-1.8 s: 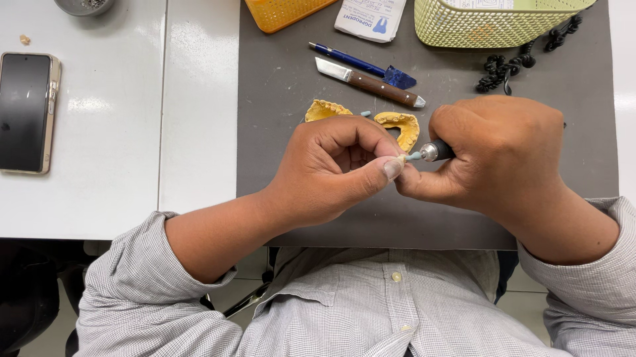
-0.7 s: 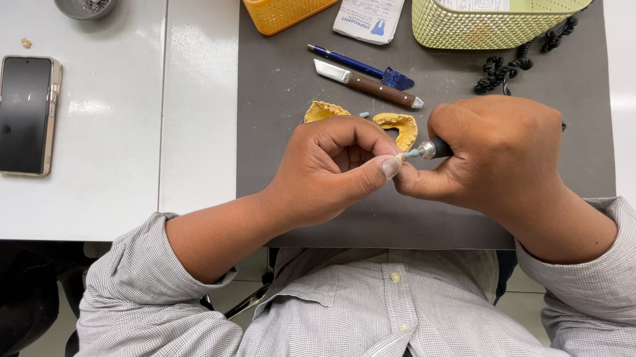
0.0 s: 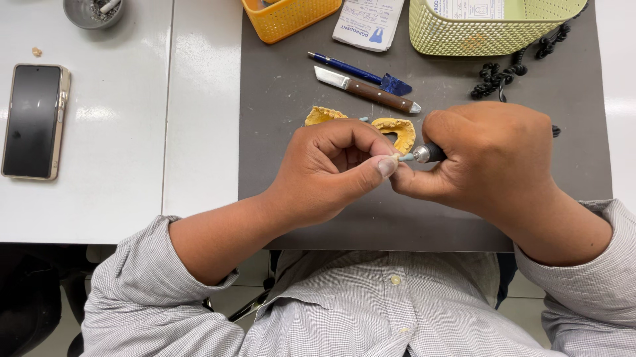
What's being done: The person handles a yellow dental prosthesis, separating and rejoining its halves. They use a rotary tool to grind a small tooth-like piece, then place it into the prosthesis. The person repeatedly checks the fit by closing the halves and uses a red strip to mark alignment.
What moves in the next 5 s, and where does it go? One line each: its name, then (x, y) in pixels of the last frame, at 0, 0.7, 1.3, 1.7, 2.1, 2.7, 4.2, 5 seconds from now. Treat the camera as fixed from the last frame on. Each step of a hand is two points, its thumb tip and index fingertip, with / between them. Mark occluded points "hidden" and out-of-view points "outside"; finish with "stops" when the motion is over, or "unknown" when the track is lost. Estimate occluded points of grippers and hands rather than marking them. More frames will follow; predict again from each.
black rotary tool: (434, 153) (481, 83) (458, 110) stops
small tooth crown: (394, 159) (379, 122) (384, 132) (396, 128) (418, 96) (409, 159) (392, 147) (403, 120)
yellow horseshoe-shaped lower dental cast: (399, 130) (399, 130) (399, 130) (399, 130) (399, 130) (393, 143) (384, 151) (392, 127)
left hand: (384, 164)/(387, 163) (362, 128)/(366, 123) (370, 138)/(375, 133) (372, 146)/(377, 120) (331, 157)/(352, 97) (361, 172)/(371, 149) (372, 156)/(367, 151) (377, 144)/(370, 119)
right hand: (385, 158)/(450, 152) (464, 100)/(491, 77) (384, 146)/(392, 113) (397, 132)/(405, 115) (421, 101)/(429, 87) (416, 165)/(405, 148) (406, 154)/(398, 140) (403, 153)/(410, 106)

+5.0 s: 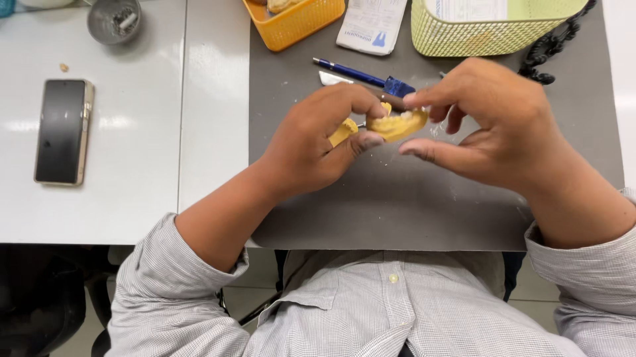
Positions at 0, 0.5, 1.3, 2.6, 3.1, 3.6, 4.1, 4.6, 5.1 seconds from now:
small tooth crown: (407, 116) (409, 124) (413, 136) (279, 79) (313, 102) (342, 121) (367, 138) (381, 147) (387, 143)
yellow horseshoe-shaped lower dental cast: (397, 123) (404, 138) (391, 128) (287, 85) (291, 107) (351, 101) (362, 119) (367, 127) (372, 125)
yellow upper dental cast with palate: (343, 132) hidden hidden (331, 158) (398, 131) (470, 69) (427, 64) (391, 93) (388, 86)
left hand: (384, 139)/(377, 116) (391, 157)/(386, 124) (387, 155)/(393, 93) (254, 92)/(327, 75) (287, 111)/(314, 75) (336, 122)/(367, 85) (349, 130)/(359, 118) (363, 147)/(363, 121) (368, 143)/(366, 121)
right hand: (409, 149)/(414, 104) (401, 158)/(425, 126) (402, 159)/(423, 129) (342, 161)/(352, 137) (411, 114)/(428, 101) (505, 57)/(456, 44) (465, 90)/(425, 65) (406, 164)/(404, 98) (406, 160)/(402, 94)

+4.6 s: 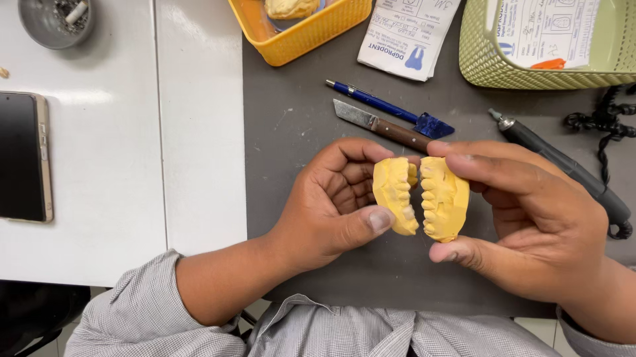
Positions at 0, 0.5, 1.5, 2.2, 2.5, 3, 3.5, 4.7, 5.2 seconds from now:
small tooth crown: (408, 212) (419, 215) (419, 230) (424, 233) (422, 228) hidden hidden hidden hidden
yellow horseshoe-shaped lower dental cast: (395, 193) (403, 194) (408, 203) (411, 210) (405, 205) (422, 239) (391, 238) (398, 235) (413, 235)
yellow upper dental cast with palate: (444, 197) (444, 189) (451, 213) (454, 210) (446, 200) (428, 201) (381, 205) (388, 212) (412, 208)
left hand: (385, 216)/(387, 160) (393, 218)/(391, 164) (395, 237)/(391, 175) (396, 234)/(396, 182) (394, 230)/(388, 178) (407, 255)/(382, 186) (421, 274)/(408, 183) (423, 253)/(398, 181) (412, 275)/(423, 192)
right hand: (443, 254)/(453, 159) (443, 247)/(451, 152) (445, 267)/(467, 187) (445, 264)/(466, 179) (441, 248)/(462, 172) (447, 259)/(454, 176) (419, 242)/(433, 206) (405, 222)/(425, 197) (443, 246)/(462, 196)

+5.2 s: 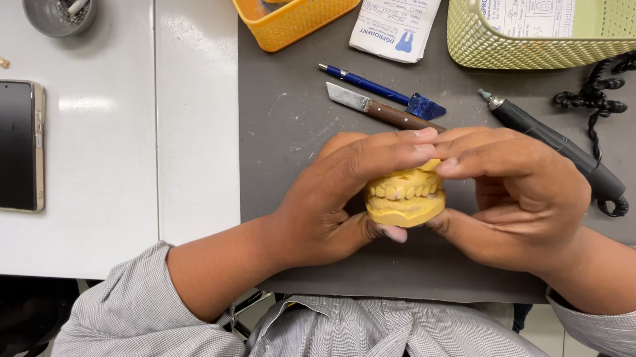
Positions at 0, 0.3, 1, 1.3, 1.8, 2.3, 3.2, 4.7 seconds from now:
small tooth crown: hidden hidden (413, 178) (409, 170) (461, 152) (424, 177) (423, 174) hidden
yellow horseshoe-shaped lower dental cast: (405, 210) (406, 212) (403, 199) (412, 193) (509, 145) (435, 206) (430, 197) (387, 217)
yellow upper dental cast with palate: (404, 183) (405, 181) (385, 169) (386, 167) (375, 181) (384, 175) (395, 178) (388, 202)
left hand: (405, 250)/(415, 166) (407, 243)/(417, 149) (416, 223)/(369, 155) (357, 185)/(358, 170) (337, 156)/(378, 138) (357, 180)/(395, 134) (381, 203)/(400, 141) (369, 226)/(423, 187)
right hand: (435, 221)/(454, 170) (429, 218)/(447, 181) (395, 231)/(430, 196) (412, 223)/(426, 194) (572, 169)/(464, 126) (429, 246)/(458, 176) (416, 224)/(445, 185) (471, 165)/(473, 154)

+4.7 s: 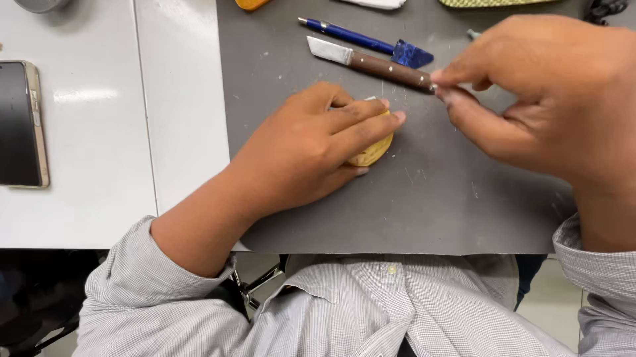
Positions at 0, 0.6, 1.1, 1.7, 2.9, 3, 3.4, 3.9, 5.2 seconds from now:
red and blue marking paper strip: (411, 55) (411, 55) (425, 32) (397, 153) (392, 157) (392, 158) (394, 153) (385, 148) (387, 148)
left hand: (361, 171)/(403, 119) (360, 184)/(404, 142) (363, 176)/(400, 119) (363, 169)/(391, 113) (364, 152)/(381, 120) (364, 152)/(381, 120) (365, 148)/(383, 111) (361, 147)/(379, 109) (366, 163)/(392, 124)
right hand: (449, 94)/(447, 79) (450, 47)/(458, 27) (451, 43)/(475, 34) (423, 166)/(422, 152) (416, 173)/(439, 170) (413, 175)/(438, 172) (419, 168)/(439, 166) (419, 164)/(417, 157) (418, 171)/(410, 161)

